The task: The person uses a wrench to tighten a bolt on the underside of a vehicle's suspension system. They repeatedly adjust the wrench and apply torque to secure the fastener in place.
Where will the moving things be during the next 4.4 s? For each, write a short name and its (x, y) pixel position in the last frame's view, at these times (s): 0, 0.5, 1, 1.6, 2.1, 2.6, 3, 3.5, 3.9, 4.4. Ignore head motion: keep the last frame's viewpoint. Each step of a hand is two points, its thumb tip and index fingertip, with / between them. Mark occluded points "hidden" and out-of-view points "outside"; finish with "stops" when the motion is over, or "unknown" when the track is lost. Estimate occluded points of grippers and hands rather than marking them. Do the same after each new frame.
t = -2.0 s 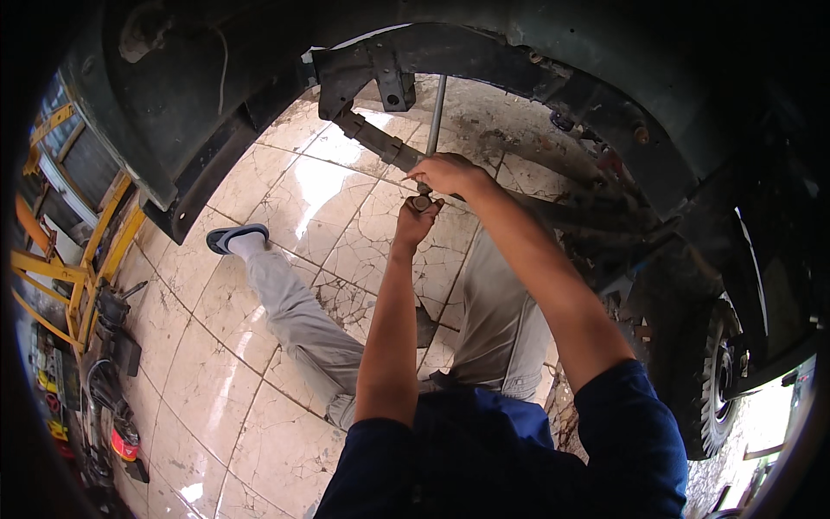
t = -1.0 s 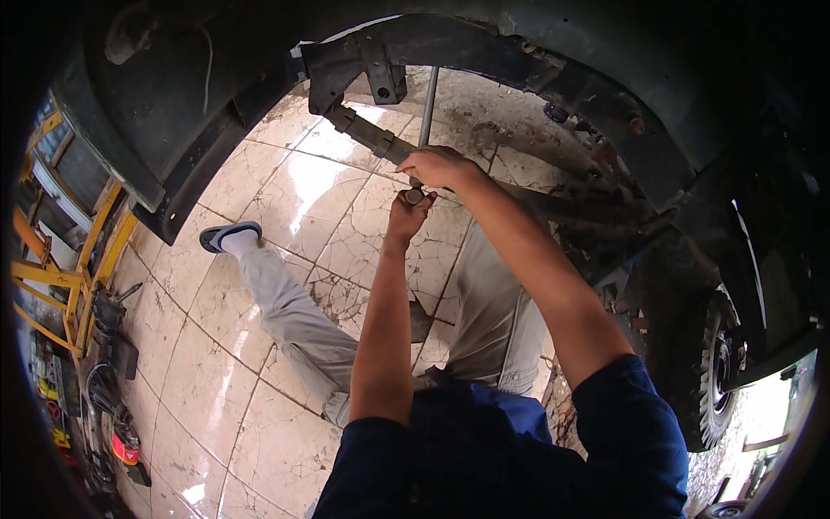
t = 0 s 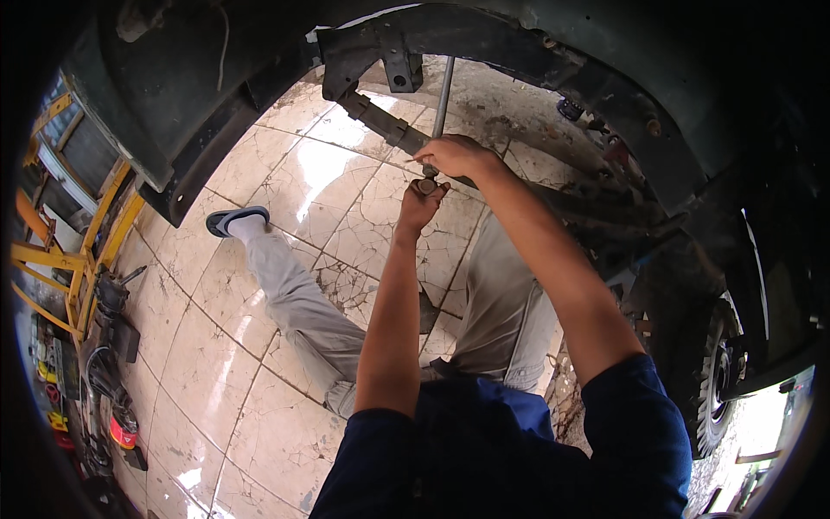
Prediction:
brown piece of sandpaper: (412, 161) (404, 170) (409, 160) (402, 162) (408, 160) (404, 159) (406, 179) (418, 153) (429, 156) (434, 159)
left hand: (447, 184)/(435, 192) (449, 185)/(437, 192) (448, 185)/(436, 190) (445, 185)/(432, 189) (450, 185)/(435, 189) (446, 186)/(434, 186) (441, 213)/(428, 205) (439, 214)/(429, 217) (433, 194)/(425, 186) (426, 193)/(421, 173)
right hand: (418, 164)/(408, 161) (412, 170)/(403, 169) (421, 161)/(412, 160) (416, 163)/(407, 162) (423, 162)/(413, 159) (424, 161)/(415, 157) (432, 174)/(418, 176) (429, 161)/(415, 158) (434, 183)/(415, 174) (433, 185)/(409, 173)

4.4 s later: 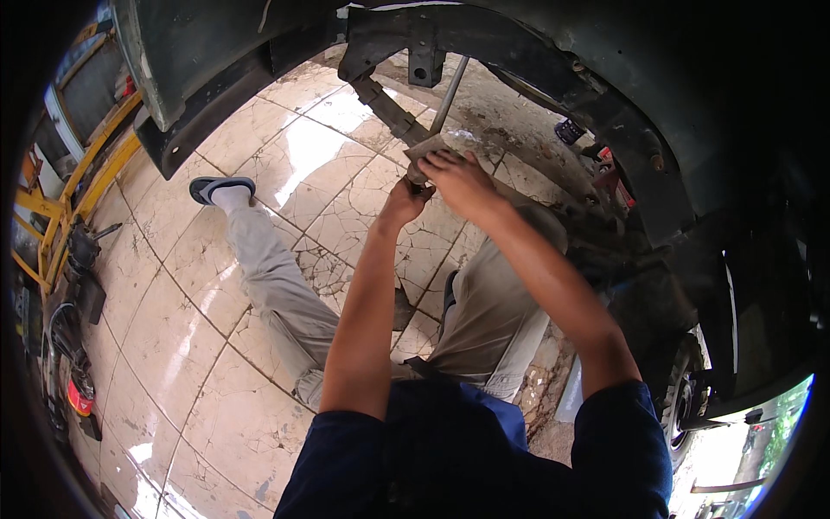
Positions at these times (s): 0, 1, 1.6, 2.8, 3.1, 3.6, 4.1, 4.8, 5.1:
steel tie rod with ball joint end: (441, 117) (420, 119) (425, 115) (427, 120) (421, 117) (421, 119) (415, 119) (424, 123) (428, 121)
brown piece of sandpaper: (427, 149) (393, 159) (406, 163) (393, 170) (388, 165) (377, 171) (382, 174) (381, 180) (397, 174)
left hand: (409, 183)/(406, 162) (408, 192)/(404, 169) (413, 191)/(412, 168) (417, 196)/(420, 175) (406, 187)/(407, 166) (402, 189)/(402, 168) (397, 189)/(398, 167) (414, 195)/(414, 173) (415, 198)/(416, 176)
right hand: (421, 175)/(398, 159) (406, 190)/(394, 168) (412, 192)/(403, 173) (407, 196)/(386, 177) (400, 200)/(380, 174) (386, 193)/(375, 170) (404, 195)/(385, 173) (407, 198)/(380, 182) (422, 198)/(400, 175)

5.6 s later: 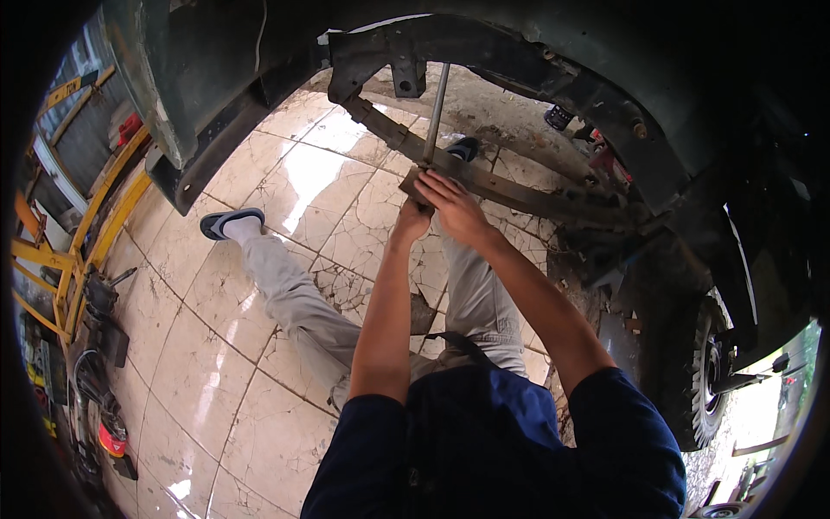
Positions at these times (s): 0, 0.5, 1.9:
brown piece of sandpaper: (415, 184) (419, 183) (387, 195)
right hand: (442, 204)/(420, 182) (443, 204)/(422, 181) (417, 213)/(392, 194)

